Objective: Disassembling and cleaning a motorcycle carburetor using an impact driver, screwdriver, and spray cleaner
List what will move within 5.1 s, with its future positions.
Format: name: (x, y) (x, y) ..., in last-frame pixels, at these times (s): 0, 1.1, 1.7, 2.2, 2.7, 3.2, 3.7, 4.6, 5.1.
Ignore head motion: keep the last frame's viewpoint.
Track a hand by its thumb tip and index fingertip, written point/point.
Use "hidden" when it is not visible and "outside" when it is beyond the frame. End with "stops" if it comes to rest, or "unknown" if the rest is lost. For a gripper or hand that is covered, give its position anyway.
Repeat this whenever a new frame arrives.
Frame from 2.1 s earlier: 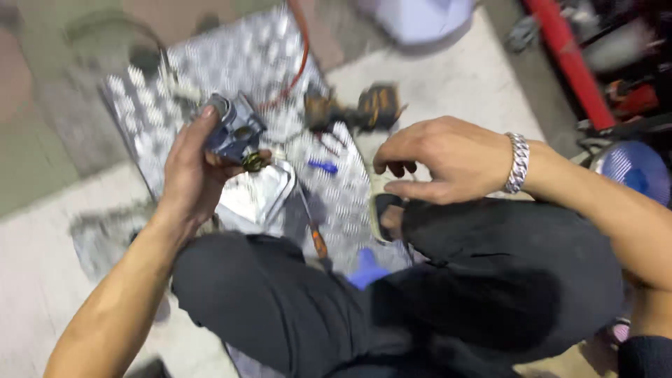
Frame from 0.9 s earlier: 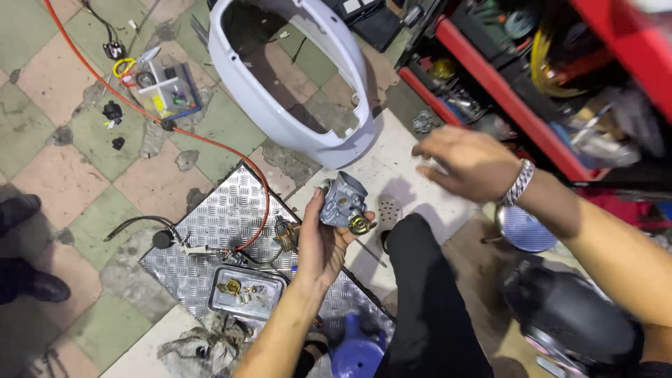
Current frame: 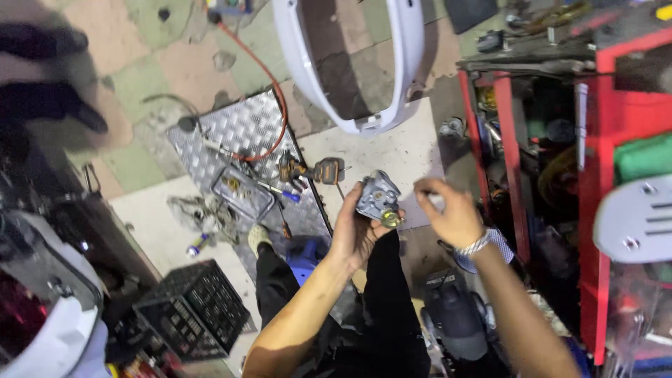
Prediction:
grey metal carburetor body: (378, 198) (224, 238) (188, 235) (199, 292) outside (165, 347) (189, 319) (228, 291) (227, 289)
thin metal spoke with hooked end: hidden hidden hidden hidden (343, 261) (299, 252) (221, 304) (226, 308) (230, 302)
left hand: (356, 182)/(379, 191) (193, 246)/(222, 229) (158, 243)/(187, 228) (179, 306)/(203, 281) outside (140, 362)/(166, 340) (180, 322)/(190, 314) (217, 292)/(227, 285) (220, 291)/(227, 285)
right hand: (420, 198)/(417, 184) (259, 202)/(253, 192) (250, 156)/(235, 132) (257, 224)/(249, 212) (330, 261)/(327, 261) (291, 260)/(292, 255) (221, 305)/(221, 300) (220, 302)/(222, 301) (226, 296)/(225, 295)

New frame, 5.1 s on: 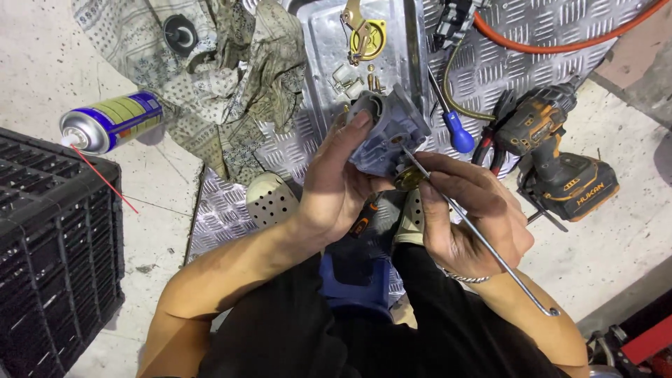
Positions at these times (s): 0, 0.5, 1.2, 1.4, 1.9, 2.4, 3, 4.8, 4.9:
grey metal carburetor body: (386, 133) (387, 134) (391, 138) (391, 139) (385, 136) (385, 139) (371, 156) (182, 193) (179, 196)
thin metal spoke with hooked end: (479, 233) (479, 230) (521, 207) (525, 204) (522, 214) (523, 231) (516, 255) hidden hidden
left hand: (360, 124)/(381, 114) (358, 124)/(378, 118) (361, 131)/(378, 117) (363, 133)/(378, 115) (356, 121)/(385, 117) (350, 121)/(383, 117) (337, 166)/(355, 136) (193, 214)/(177, 187) (184, 218)/(181, 188)
right hand: (425, 178)/(445, 181) (423, 177)/(444, 177) (446, 170)/(465, 170) (448, 170)/(464, 169) (448, 176)/(467, 178) (454, 185)/(472, 190) (445, 217)/(462, 212) unknown

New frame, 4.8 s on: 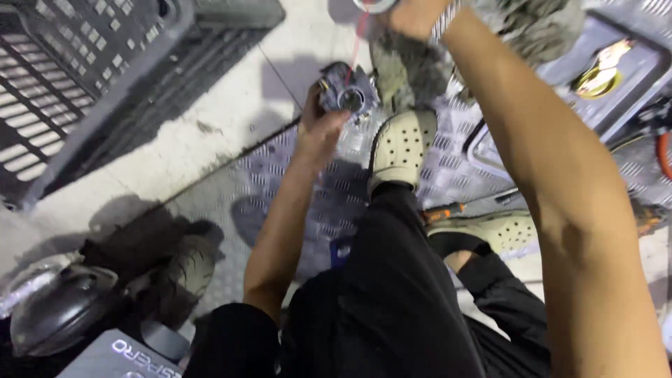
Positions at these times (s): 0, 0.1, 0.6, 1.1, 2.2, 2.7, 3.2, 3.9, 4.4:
grey metal carburetor body: (345, 90) (339, 90) (356, 98) (364, 70) (374, 52) (363, 43) stops
blue and yellow carburetor cleaner spray can: hidden hidden (550, 124) (526, 175) (437, 142) (430, 122) (427, 114) stops
left hand: (347, 119)/(333, 77) (342, 116)/(329, 81) (366, 123)/(343, 64) (373, 100)/(354, 37) (380, 83)/(358, 18) (363, 67)/(352, 11) (359, 63)/(353, 14) stops

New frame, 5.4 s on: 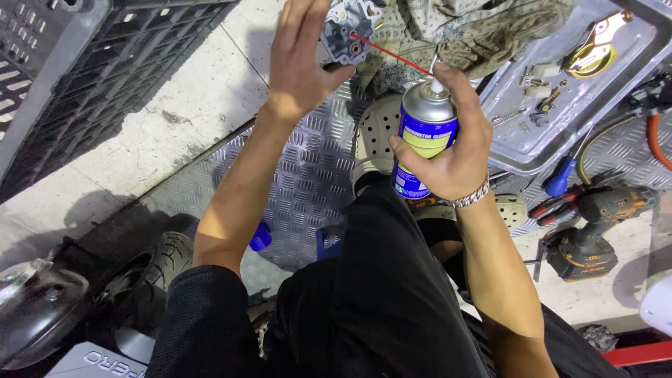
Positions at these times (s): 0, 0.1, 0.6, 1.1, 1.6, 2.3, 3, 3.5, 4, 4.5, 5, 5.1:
grey metal carburetor body: (350, 30) (350, 32) (355, 36) (356, 35) (360, 38) (359, 39) (360, 40) (358, 40) (358, 40) (364, 47) stops
blue and yellow carburetor cleaner spray can: (424, 141) (425, 142) (425, 144) (423, 139) (417, 127) (414, 125) (413, 125) (412, 127) (421, 135) (430, 144) stops
left hand: (360, 69)/outside (365, 70)/outside (363, 66)/(343, 1) (360, 69)/outside (359, 69)/outside (352, 69)/outside (356, 69)/outside (356, 69)/outside (373, 81)/(334, 0) (363, 80)/(343, 15) (366, 82)/(353, 15) (359, 84)/(355, 13)
right hand: (395, 137)/(445, 70) (394, 139)/(447, 74) (391, 142)/(435, 82) (391, 134)/(434, 73) (390, 120)/(433, 51) (387, 120)/(430, 50) (387, 120)/(430, 51) (386, 121)/(429, 49) (392, 131)/(435, 64) (398, 141)/(447, 79) (398, 137)/(443, 74) (398, 135)/(442, 71)

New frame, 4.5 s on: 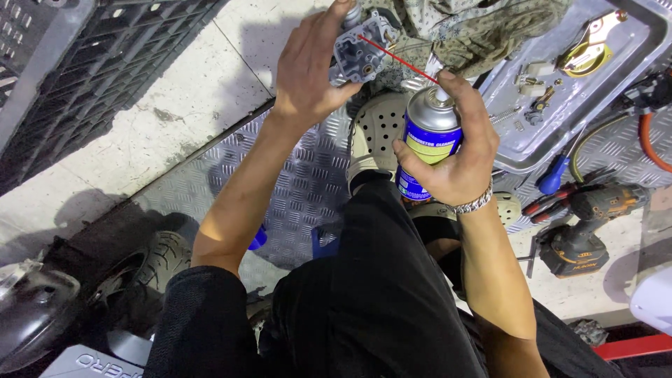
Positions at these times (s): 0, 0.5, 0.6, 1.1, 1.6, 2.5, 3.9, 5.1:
grey metal carburetor body: (362, 46) (364, 49) (362, 50) (360, 53) (360, 53) (348, 45) (351, 44) (347, 48)
left hand: (360, 79)/(343, 13) (364, 81)/(352, 13) (357, 83)/(355, 11) (350, 78)/(357, 7) (350, 81)/(356, 7) (353, 81)/outside (355, 79)/(336, 0) (350, 77)/(333, 6)
right hand: (397, 141)/(447, 80) (397, 137)/(444, 75) (397, 135)/(443, 71) (395, 125)/(441, 57) (394, 126)/(442, 59) (401, 138)/(449, 72) (397, 141)/(438, 80) (409, 136)/(462, 75)

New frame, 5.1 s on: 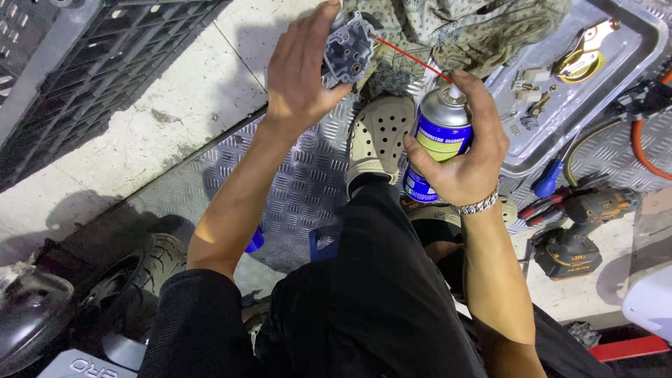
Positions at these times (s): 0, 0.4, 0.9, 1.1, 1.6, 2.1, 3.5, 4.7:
blue and yellow carburetor cleaner spray can: (438, 144) (438, 143) (438, 143) (438, 143) (444, 146) (448, 153) (444, 144) (445, 170)
left hand: (349, 78)/(334, 7) (350, 72)/(335, 7) (357, 71)/(334, 7) (354, 72)/(334, 8) (356, 75)/(334, 10) (359, 80)/(330, 6) (352, 68)/(347, 27) (367, 67)/(319, 8)
right hand: (409, 138)/(462, 77) (410, 135)/(463, 75) (409, 136)/(463, 75) (408, 136)/(464, 74) (416, 139)/(473, 79) (420, 149)/(480, 91) (417, 136)/(477, 72) (414, 166)/(464, 112)

